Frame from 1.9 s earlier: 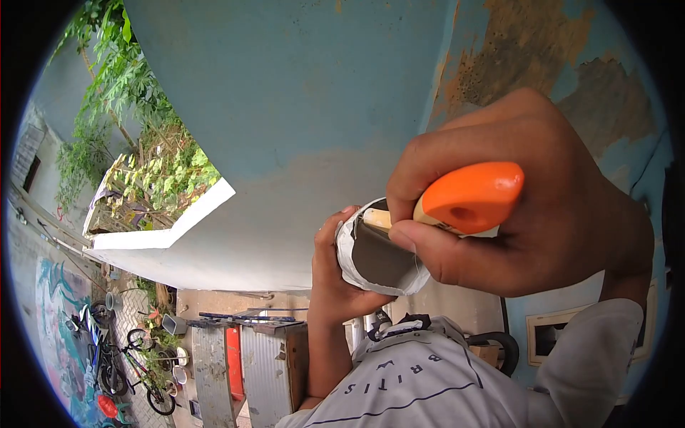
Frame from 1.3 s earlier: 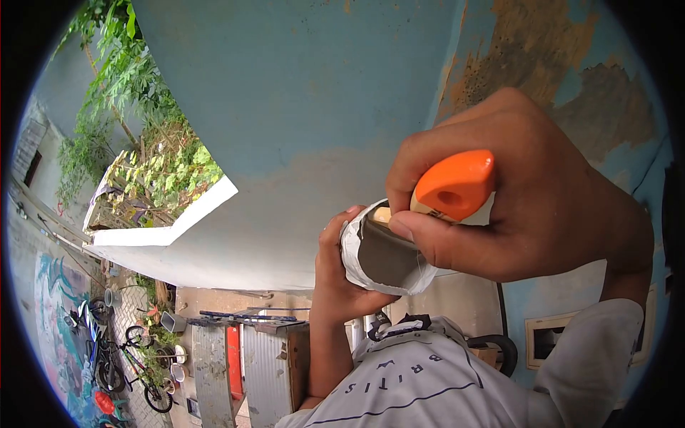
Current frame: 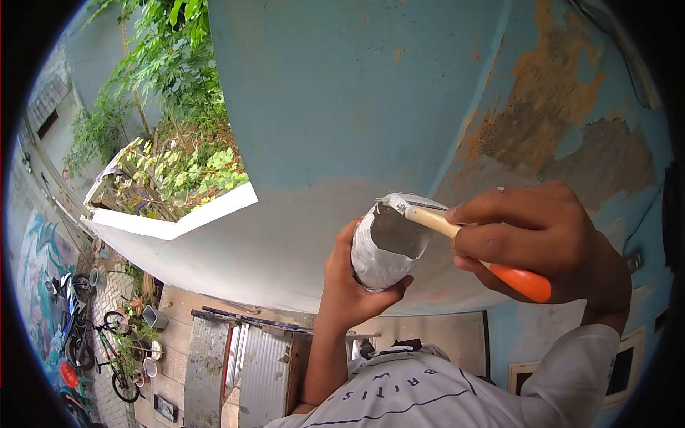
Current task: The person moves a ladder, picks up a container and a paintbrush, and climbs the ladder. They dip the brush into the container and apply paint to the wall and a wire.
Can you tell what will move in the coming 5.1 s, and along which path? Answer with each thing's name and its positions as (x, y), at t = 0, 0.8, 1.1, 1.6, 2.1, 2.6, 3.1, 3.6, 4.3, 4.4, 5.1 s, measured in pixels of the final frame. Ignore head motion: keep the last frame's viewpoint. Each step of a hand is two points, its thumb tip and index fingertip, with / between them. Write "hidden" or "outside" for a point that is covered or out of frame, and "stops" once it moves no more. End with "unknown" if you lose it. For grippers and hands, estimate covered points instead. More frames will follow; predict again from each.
paintbrush with orange-tipped wooden handle: (444, 225) (510, 221) (509, 213) (514, 160) hidden hidden hidden outside hidden outside hidden
left hand: (408, 279)/(368, 219) (420, 286)/(378, 220) (422, 286)/(379, 222) (411, 284)/(366, 221) stops
right hand: (465, 261)/(469, 247) (542, 237)/(537, 225) (542, 227)/(539, 211) (558, 179)/(556, 152) unknown

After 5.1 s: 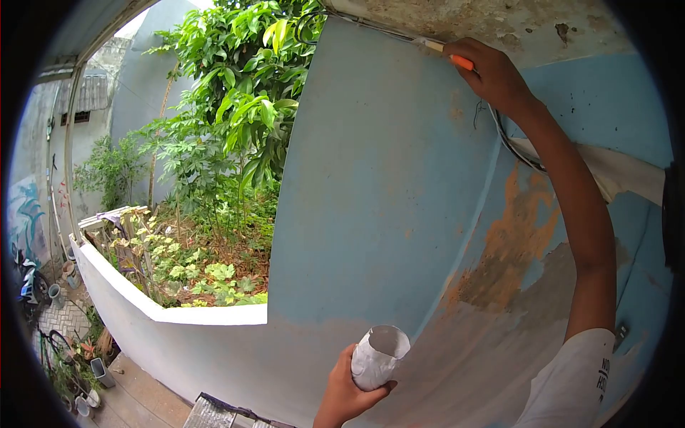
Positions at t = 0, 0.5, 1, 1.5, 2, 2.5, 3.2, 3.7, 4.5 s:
paintbrush with orange-tipped wooden handle: (440, 49) (439, 142) (436, 66) (441, 81) (373, 51) (428, 68) (439, 66) (429, 88) (447, 162)
right hand: (453, 70)/(444, 57) (456, 145)/(448, 136) (454, 90)/(440, 74) (453, 101)/(444, 87) (380, 75)/(369, 60) (437, 90)/(430, 76) (449, 79)/(442, 69) (443, 94)/(435, 86) (459, 144)/(452, 141)

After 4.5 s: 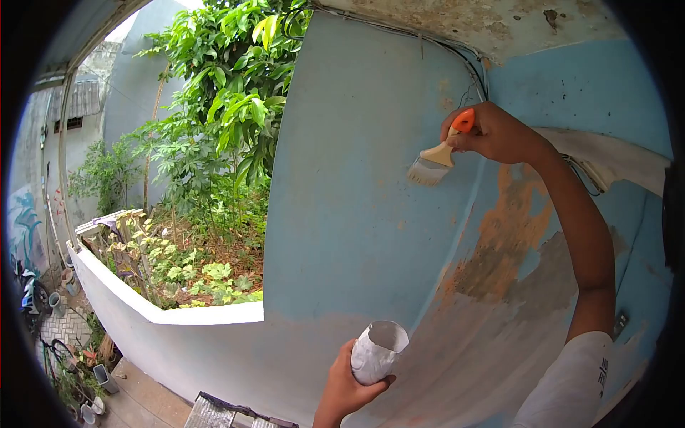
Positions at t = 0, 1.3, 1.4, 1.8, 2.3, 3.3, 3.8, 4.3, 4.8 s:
paintbrush with orange-tipped wooden handle: (440, 153) (473, 320) (474, 318) (449, 343) (414, 343) (431, 313) (408, 336) (409, 337) (408, 331)
white cut-off plastic paint container: (378, 353) (382, 353) (383, 354) (384, 363) (387, 368) (373, 354) (379, 354) (379, 355) (373, 353)
left hand: (395, 376)/(363, 339) (396, 378)/(367, 338) (396, 378)/(365, 337) (394, 386)/(365, 340) (398, 391)/(366, 343) (392, 378)/(356, 335) (393, 379)/(362, 339) (394, 380)/(362, 339) (390, 375)/(356, 335)
right hand: (451, 135)/(444, 132) (506, 319)/(499, 312) (510, 318)/(503, 310) (476, 346)/(478, 332) (425, 352)/(422, 339) (455, 298)/(451, 293) (424, 353)/(419, 343) (429, 353)/(424, 345) (427, 341)/(424, 333)

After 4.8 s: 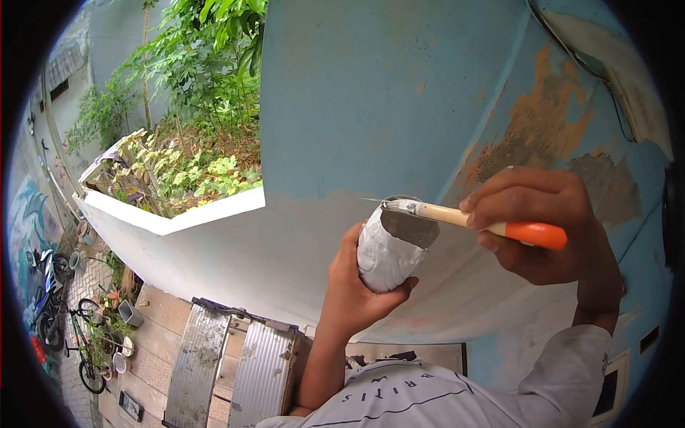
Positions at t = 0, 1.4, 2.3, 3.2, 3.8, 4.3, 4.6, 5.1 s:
paintbrush with orange-tipped wooden handle: (455, 217) hidden hidden hidden (500, 17) (495, 46) (462, 123) outside

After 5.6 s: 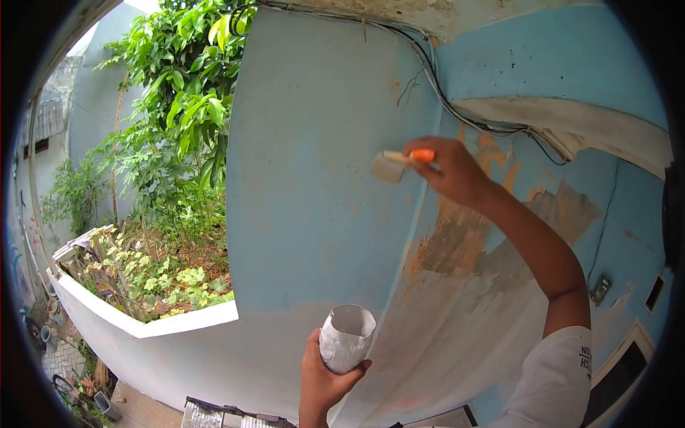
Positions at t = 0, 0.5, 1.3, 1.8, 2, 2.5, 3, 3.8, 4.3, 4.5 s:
paintbrush with orange-tipped wooden handle: (399, 159) (410, 57) (419, 78) (403, 93) (403, 112) (404, 140) (415, 111) (419, 168) (422, 81) (413, 141)
right hand: (409, 167)/(405, 158) (416, 75)/(410, 63) (434, 102)/(421, 88) (406, 121)/(397, 108) (407, 136)/(400, 124) (413, 161)/(404, 151) (417, 142)/(411, 128) (420, 189)/(417, 178) (427, 107)/(421, 94) (419, 164)/(414, 154)

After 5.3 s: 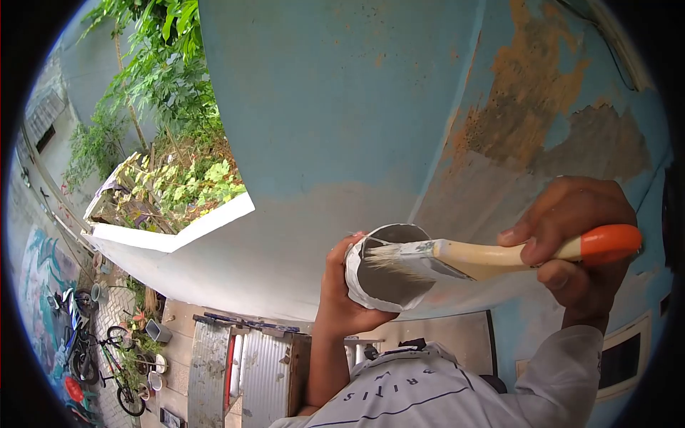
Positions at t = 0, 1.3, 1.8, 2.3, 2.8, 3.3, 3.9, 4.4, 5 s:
paintbrush with orange-tipped wooden handle: (487, 258) (435, 234) (471, 195) (468, 193) (512, 75) outside outside outside outside
white cut-off plastic paint container: (389, 270) (387, 266) (376, 251) stops
left hand: (404, 304)/(355, 236) (405, 301)/(353, 233) (403, 287)/(352, 224) unknown
right hand: (525, 287)/(534, 252) (448, 246)/(447, 227) (522, 154)/(506, 153) (523, 149)/(507, 152) (557, 52)/(534, 58) outside outside outside outside

